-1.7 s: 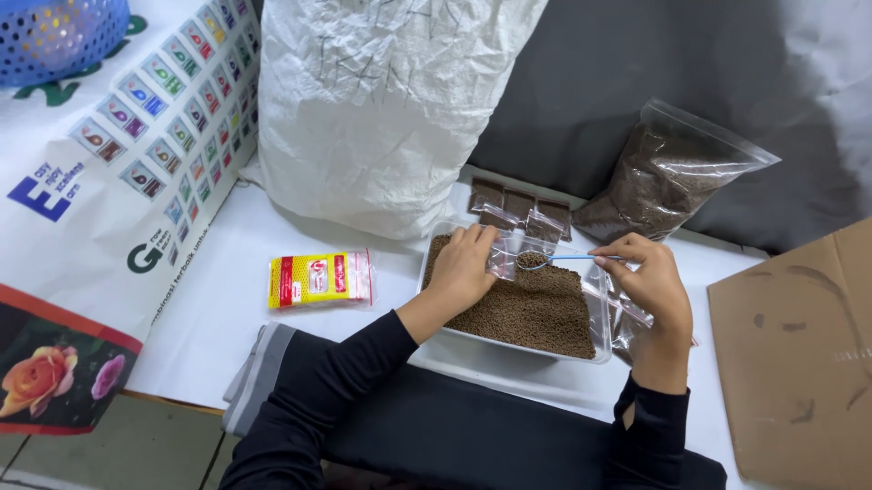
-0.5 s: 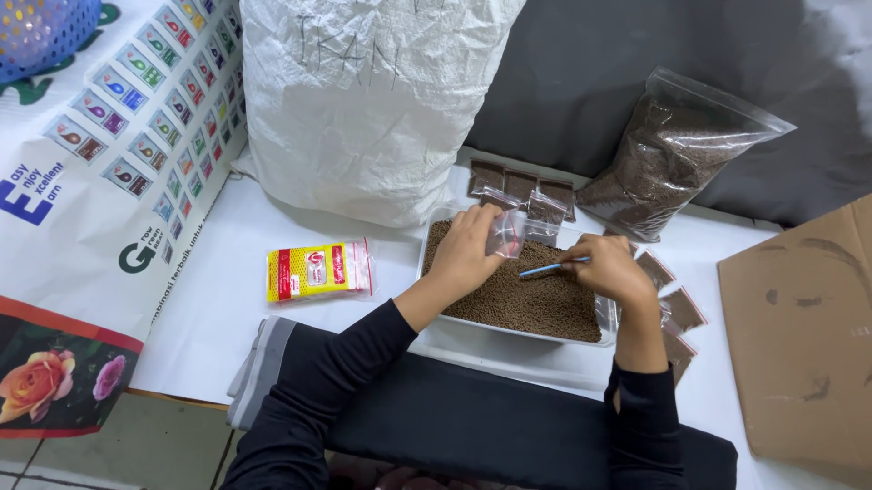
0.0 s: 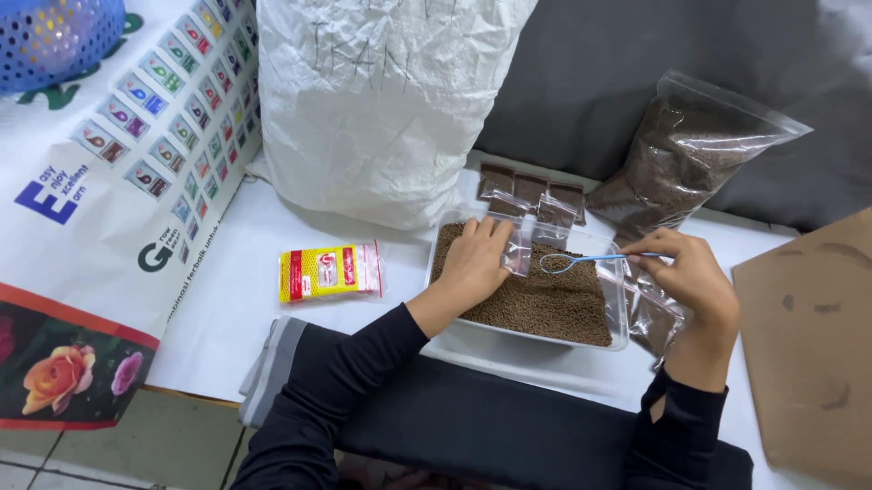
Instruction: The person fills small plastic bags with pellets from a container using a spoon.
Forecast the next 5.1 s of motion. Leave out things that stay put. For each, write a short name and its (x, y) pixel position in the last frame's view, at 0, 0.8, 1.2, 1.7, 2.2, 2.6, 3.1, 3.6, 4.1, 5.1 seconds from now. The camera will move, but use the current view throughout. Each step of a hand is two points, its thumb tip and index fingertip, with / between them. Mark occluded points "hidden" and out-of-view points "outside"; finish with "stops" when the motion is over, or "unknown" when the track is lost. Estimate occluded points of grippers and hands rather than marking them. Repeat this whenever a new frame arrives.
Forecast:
small blue plastic spoon: (594, 259) (582, 245) (576, 207) (558, 203) (508, 218) (518, 244) (516, 230) (512, 223) (487, 226) (484, 246)
small clear zip bag of pellets: (516, 250) (528, 256) (536, 257) (540, 245) (545, 256) (562, 250) (567, 251) (563, 249) (569, 252) (583, 241)
left hand: (506, 270)/(510, 231) (524, 267)/(528, 240) (535, 255)/(544, 239) (548, 275)/(543, 215) (503, 210)/(513, 188) (515, 235)/(517, 217) (504, 224)/(508, 212) (500, 217)/(502, 209) (489, 214)/(488, 217) (471, 245)/(475, 245)
right hand: (633, 260)/(619, 249) (599, 245)/(583, 249) (517, 272)/(590, 193) (505, 260)/(550, 194) (511, 258)/(532, 238) (534, 263)/(556, 236) (533, 256)/(555, 238) (540, 256)/(550, 243) (547, 254)/(560, 245) (559, 236)/(573, 229)

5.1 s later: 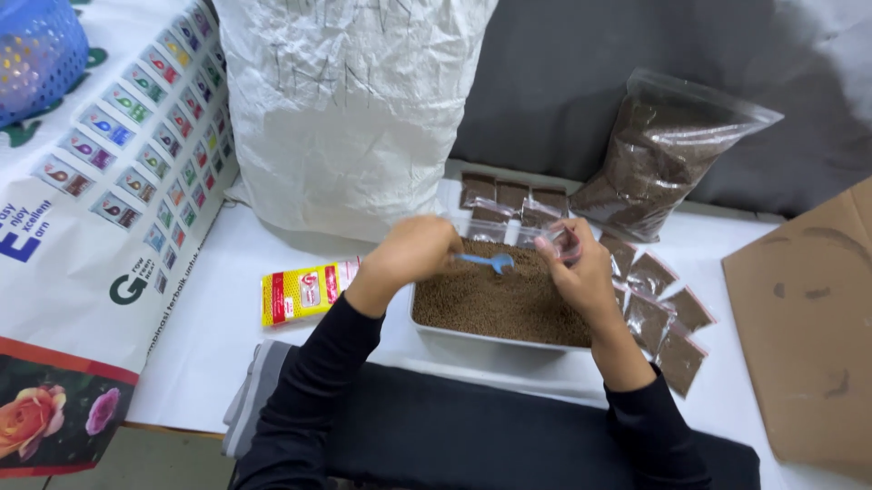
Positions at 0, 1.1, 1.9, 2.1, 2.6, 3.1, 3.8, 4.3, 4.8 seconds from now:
small blue plastic spoon: (463, 257) (457, 250) (496, 256) (494, 250) (447, 268) (455, 265) (472, 249) (496, 258) (439, 244)
small clear zip bag of pellets: (561, 245) (556, 253) (546, 265) (551, 259) (556, 256) (534, 272) (545, 262) (544, 263) (568, 251)
left hand: (449, 256)/(454, 257) (434, 246)/(444, 243) (471, 250)/(482, 245) (463, 246)/(473, 241) (432, 257)/(436, 259) (443, 260)/(450, 262) (446, 249)/(455, 247) (472, 250)/(484, 247) (420, 244)/(426, 245)
right hand: (537, 242)/(551, 234) (521, 260)/(542, 240) (512, 278)/(534, 253) (514, 271)/(541, 251) (521, 261)/(549, 250) (512, 285)/(524, 262) (518, 274)/(539, 257) (513, 277)/(538, 254) (536, 245)/(568, 236)

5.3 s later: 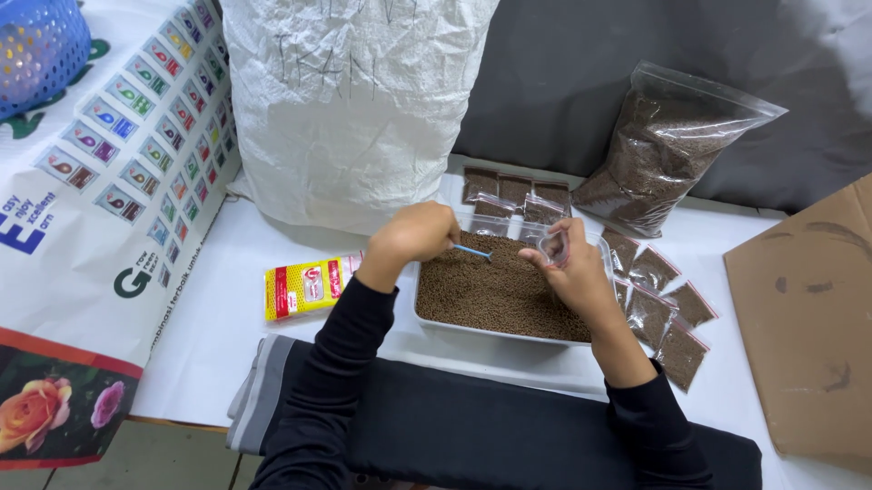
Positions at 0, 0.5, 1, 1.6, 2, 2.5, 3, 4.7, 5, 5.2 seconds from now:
small blue plastic spoon: (461, 248) (470, 243) (499, 234) (477, 268) (466, 251) (463, 240) (497, 244) (477, 275) stops
small clear zip bag of pellets: (553, 248) (539, 256) (550, 249) (554, 245) (537, 257) (539, 258) (548, 250) (587, 260) (590, 264) (591, 254)
left hand: (450, 241)/(455, 242) (447, 239)/(455, 240) (467, 232)/(476, 231) (463, 257)/(465, 261) (446, 245)/(450, 247) (441, 234)/(448, 236) (471, 242)/(477, 241) unknown
right hand: (522, 253)/(552, 233) (515, 273)/(537, 247) (519, 256)/(550, 233) (521, 255)/(556, 231) (515, 270)/(534, 238) (507, 284)/(537, 247) (515, 265)/(543, 240) (612, 227)/(575, 220) (605, 235)/(572, 224) (608, 237)/(578, 220)

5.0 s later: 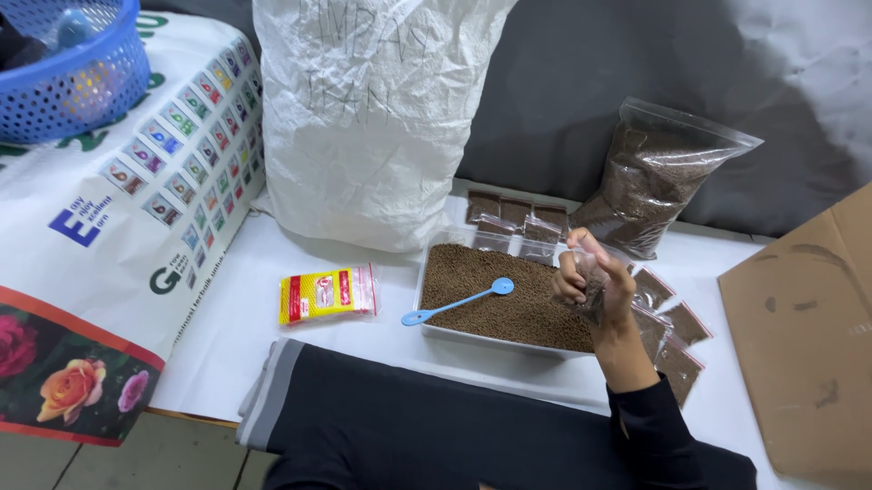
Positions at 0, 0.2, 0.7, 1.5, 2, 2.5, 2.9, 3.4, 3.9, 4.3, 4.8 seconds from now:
small clear zip bag of pellets: (589, 283) (589, 273) (565, 241) (551, 241) (550, 226) (550, 226) (537, 239) (537, 241) (540, 251) stops
right hand: (602, 255)/(572, 246) (604, 256)/(577, 242) (569, 255)/(593, 209) (537, 255)/(550, 250) (540, 259)/(552, 248) (552, 254)/(557, 243) (548, 262)/(554, 254) (555, 250)/(559, 244) (555, 252)/(559, 244) (564, 245)/(564, 241) (567, 251)/(604, 209)

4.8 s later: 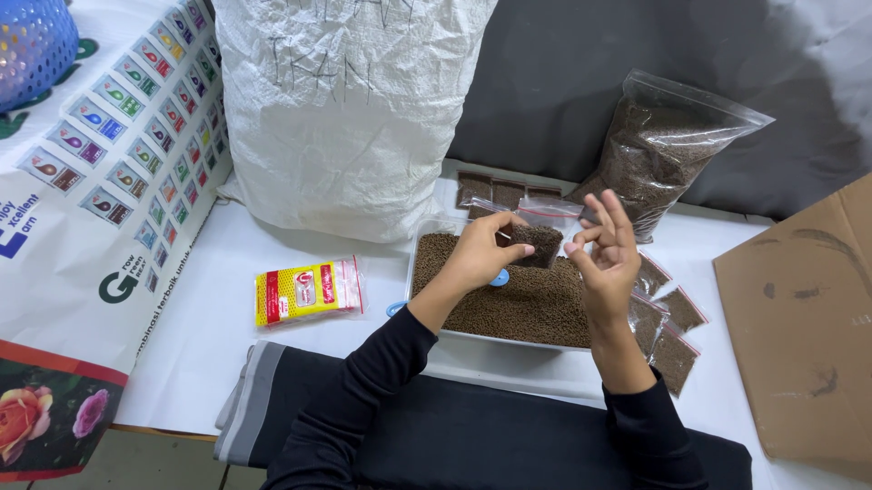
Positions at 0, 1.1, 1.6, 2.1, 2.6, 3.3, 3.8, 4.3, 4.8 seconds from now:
right hand: (565, 241)/(607, 195) (553, 250)/(601, 198) (550, 263)/(591, 206) (532, 266)/(590, 201) (551, 251)/(585, 219) (558, 255)/(575, 238) (551, 246)/(570, 241) (555, 249)/(606, 213) (545, 259)/(611, 209)

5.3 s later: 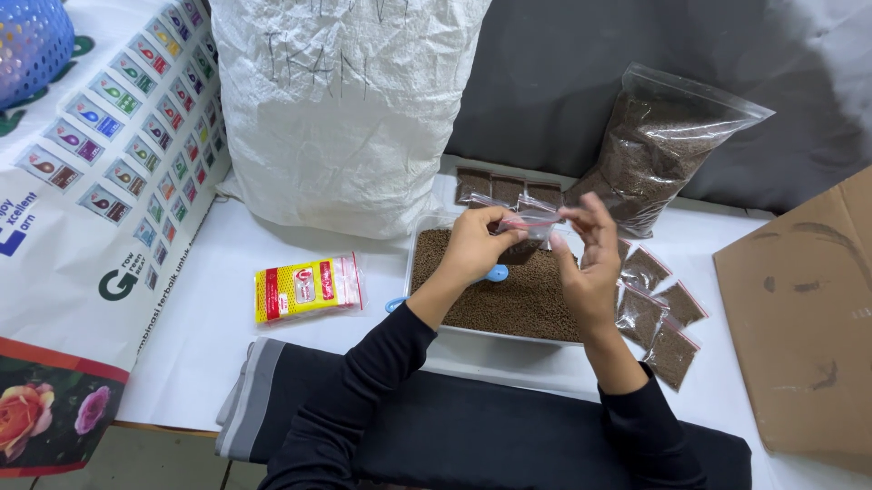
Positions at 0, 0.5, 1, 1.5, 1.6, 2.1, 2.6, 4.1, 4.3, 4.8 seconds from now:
left hand: (525, 235)/(525, 224) (536, 236)/(535, 221) (534, 238)/(535, 228) (527, 230)/(526, 220) (527, 228)/(526, 220) (530, 227)/(528, 220) (531, 231)/(531, 220) (534, 228)/(533, 218) (534, 218)/(533, 212) (533, 218)/(533, 211)
right hand: (546, 240)/(586, 200) (570, 230)/(570, 226) (563, 231)/(562, 227) (546, 251)/(634, 191) (562, 239)/(617, 212) (573, 236)/(585, 233) (551, 244)/(596, 194) (563, 231)/(567, 226) stops

